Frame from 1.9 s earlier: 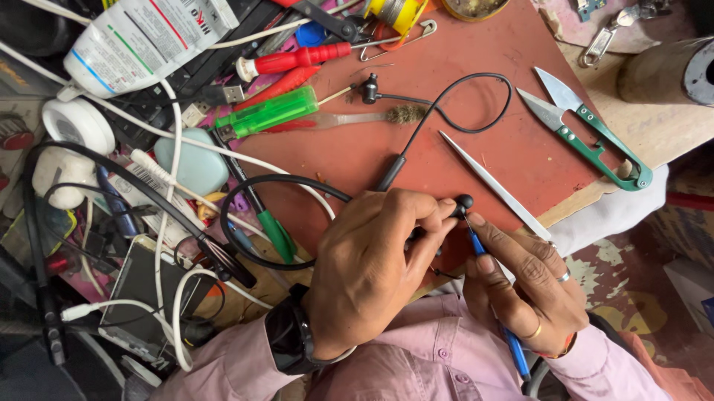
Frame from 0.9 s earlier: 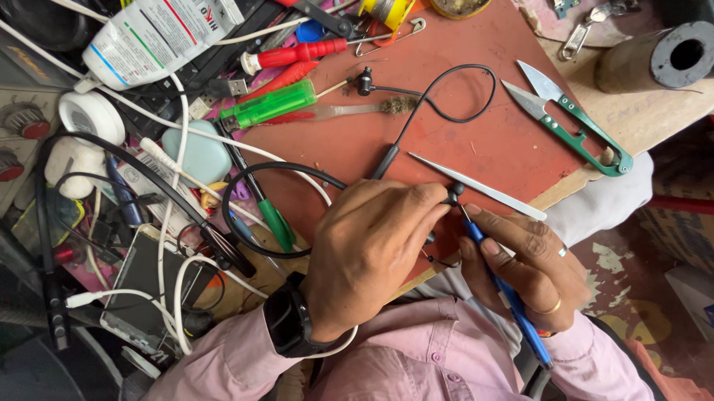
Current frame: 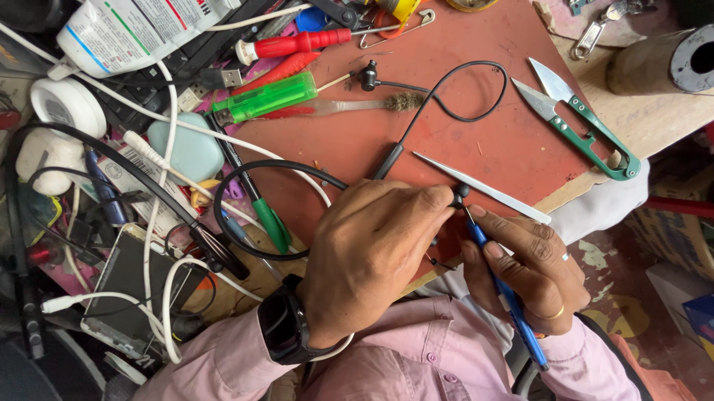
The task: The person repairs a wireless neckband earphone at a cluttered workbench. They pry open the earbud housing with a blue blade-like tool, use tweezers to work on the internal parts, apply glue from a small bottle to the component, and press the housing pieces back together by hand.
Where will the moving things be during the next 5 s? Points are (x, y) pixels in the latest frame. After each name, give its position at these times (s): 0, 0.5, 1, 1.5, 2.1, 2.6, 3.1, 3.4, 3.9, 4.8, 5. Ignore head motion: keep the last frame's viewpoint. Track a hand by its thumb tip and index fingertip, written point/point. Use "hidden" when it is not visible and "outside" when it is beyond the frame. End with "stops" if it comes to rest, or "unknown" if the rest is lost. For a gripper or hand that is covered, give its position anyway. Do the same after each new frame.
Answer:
black neckband earphone: (388, 160) (383, 168) (384, 169) (387, 168) (393, 167) (389, 176) (388, 176) (386, 178) stops
blue utility knife: (505, 292) (501, 298) (487, 297) (490, 284) (569, 285) (520, 308) (521, 300) (516, 300) (505, 294) (492, 295) (488, 293)
left hand: (443, 219)/(448, 183) (433, 226)/(443, 193) (426, 229)/(440, 192) (420, 221)/(440, 186) (429, 218)/(450, 191) (440, 246)/(462, 198) (447, 235)/(451, 195) (443, 235)/(451, 202) (449, 236)/(452, 205) (441, 245)/(445, 214) (437, 239)/(445, 210)
right hand: (462, 229)/(500, 250) (462, 240)/(496, 259) (460, 237)/(480, 255) (464, 234)/(487, 259) (527, 240)/(573, 241) (476, 245)/(505, 243) (475, 257)/(496, 244) (471, 256)/(496, 248) (459, 254)/(500, 254) (451, 264)/(487, 262) (447, 268)/(476, 251)

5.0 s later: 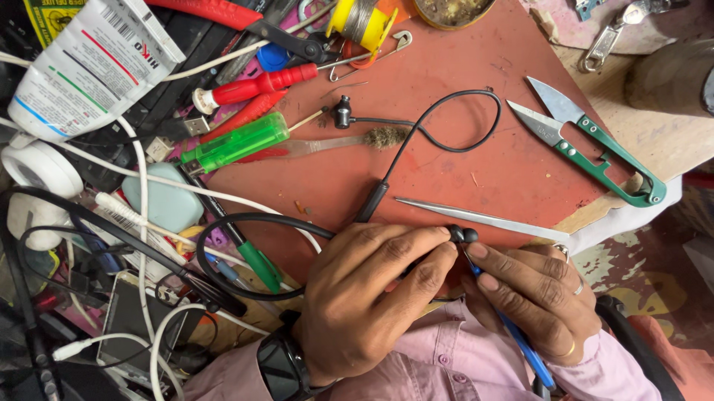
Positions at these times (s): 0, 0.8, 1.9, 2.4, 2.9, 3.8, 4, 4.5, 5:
blue utility knife: (507, 320) (504, 319) (495, 321) (502, 325) (533, 329) (503, 312) (503, 312) (500, 311) (495, 313)
left hand: (441, 270)/(448, 239) (442, 268)/(447, 237) (434, 276)/(447, 234) (445, 267)/(447, 237) (434, 273)/(448, 236) (428, 272)/(444, 235) (428, 272)/(444, 236) stops
right hand: (459, 287)/(490, 273) (459, 274)/(487, 277) (471, 258)/(486, 282) (467, 260)/(490, 288) (479, 257)/(497, 272) (464, 266)/(489, 278) (465, 265)/(490, 279) (458, 262)/(487, 278) (454, 273)/(477, 277)

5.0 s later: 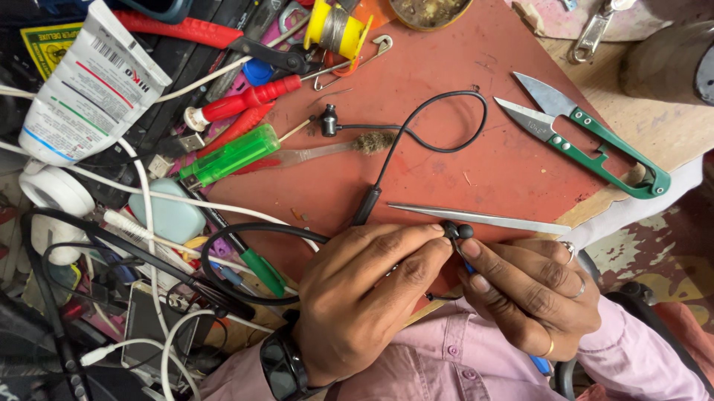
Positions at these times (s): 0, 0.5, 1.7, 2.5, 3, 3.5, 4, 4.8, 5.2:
blue utility knife: (503, 309) (503, 317) (547, 333) (526, 350) (521, 352) (511, 357) (532, 368) (547, 350) (534, 332)
left hand: (428, 275)/(442, 235) (434, 266)/(442, 234) (437, 268)/(441, 236) (452, 298)/(463, 263) (454, 295)/(462, 263) (453, 292)/(462, 264) (454, 288)/(461, 260) (445, 262)/(466, 239) (450, 262)/(462, 241)
right hand: (462, 270)/(483, 274) (468, 260)/(488, 278) (478, 271)/(517, 285) (467, 287)/(508, 290) (467, 279)/(502, 295) (485, 272)/(503, 306) (492, 280)/(493, 294) (493, 266)/(527, 282) (478, 273)/(518, 283)

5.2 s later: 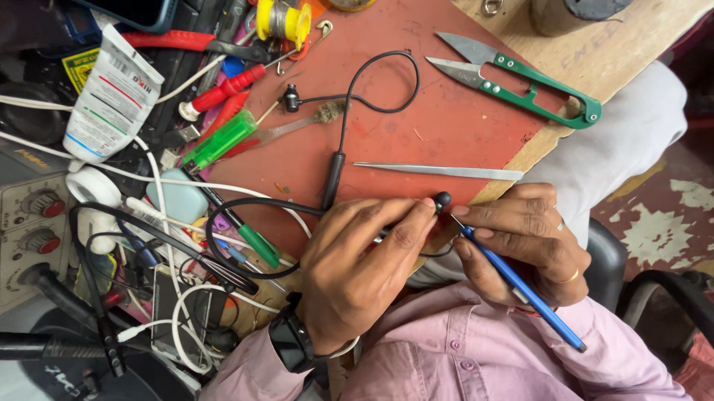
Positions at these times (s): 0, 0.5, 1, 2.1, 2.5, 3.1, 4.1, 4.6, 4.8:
black neckband earphone: (332, 180) (331, 182) (330, 184) (329, 185) (329, 185) (331, 177) (340, 158) (334, 165) (333, 168)
blue utility knife: (519, 284) (505, 294) (496, 306) (504, 302) (496, 302) (573, 292) (450, 72) stops
silver metal tweezers: (441, 170) (441, 170) (441, 170) (441, 170) (441, 170) (441, 170) (419, 158) (484, 188) (471, 184)
left hand: (426, 220)/(427, 193) (428, 225)/(426, 197) (407, 232)/(421, 202) (425, 220)/(422, 193) (419, 227)/(416, 200) (416, 209)/(417, 188) (412, 198)/(410, 181) (416, 205)/(413, 196) (414, 212)/(425, 201)
right hand: (462, 235)/(498, 237) (453, 231)/(479, 239) (447, 236)/(473, 247) (445, 252)/(475, 252) (433, 244)/(464, 248) (477, 248)/(520, 226) (438, 163)/(436, 145) (526, 236)/(500, 192) (514, 244)/(474, 193)

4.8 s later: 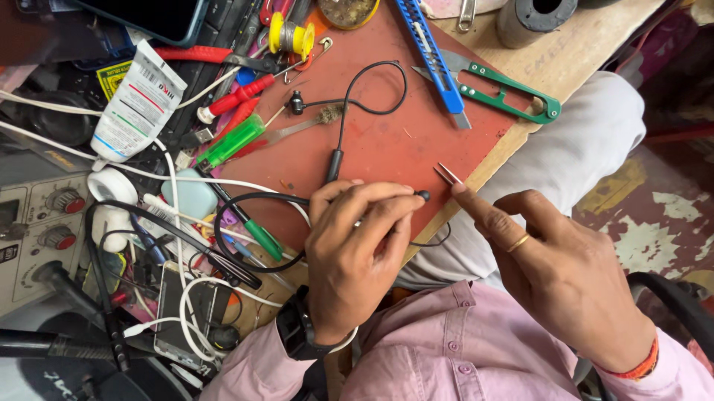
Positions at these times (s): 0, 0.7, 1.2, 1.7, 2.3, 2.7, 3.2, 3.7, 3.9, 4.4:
black neckband earphone: (334, 167) (331, 182) (331, 183) (329, 188) stops
silver metal tweezers: (457, 182) (440, 176) (467, 207) (449, 238) (455, 241) (459, 255) (464, 264) (468, 263) (467, 252) (465, 256)
left hand: (407, 207)/(416, 194) (407, 222)/(415, 204) (424, 227)/(422, 203) (418, 226)/(408, 218) (415, 233)/(413, 212) (413, 233)/(413, 212) (407, 233)/(411, 211) (410, 227)/(414, 209) stops
right hand: (499, 237)/(461, 188) (479, 233)/(440, 171) (474, 244)/(465, 200) (465, 273)/(440, 226) (471, 287)/(440, 220) (467, 294)/(441, 230) (486, 302)/(441, 241) (497, 310)/(445, 241) (494, 294)/(438, 230) (495, 308)/(448, 237)

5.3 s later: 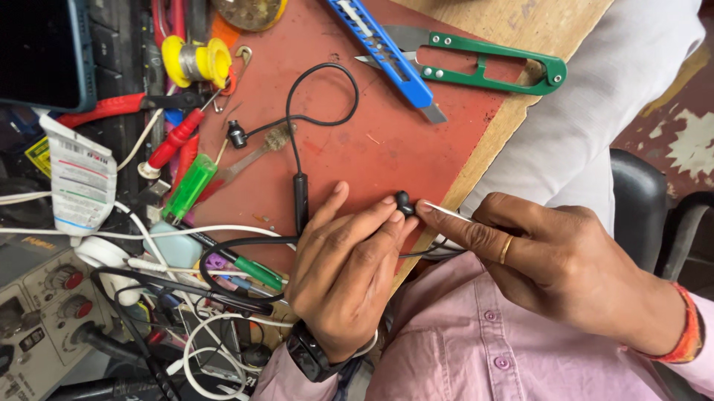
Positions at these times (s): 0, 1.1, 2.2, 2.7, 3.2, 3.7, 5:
silver metal tweezers: (463, 218) (477, 243) (479, 215) (466, 196) (450, 212) (436, 214) (455, 192)
left hand: (408, 223)/(396, 213) (409, 231)/(403, 214) (391, 224)/(396, 217) (385, 216)/(392, 208) (392, 211)/(386, 204) (393, 216)/(388, 207) (379, 211)/(385, 206)
right hand: (487, 252)/(432, 207) (513, 285)/(445, 222) (511, 250)/(436, 212) (501, 230)/(419, 204) (467, 232)/(415, 194) (449, 242)/(426, 205) (496, 220)/(436, 198)

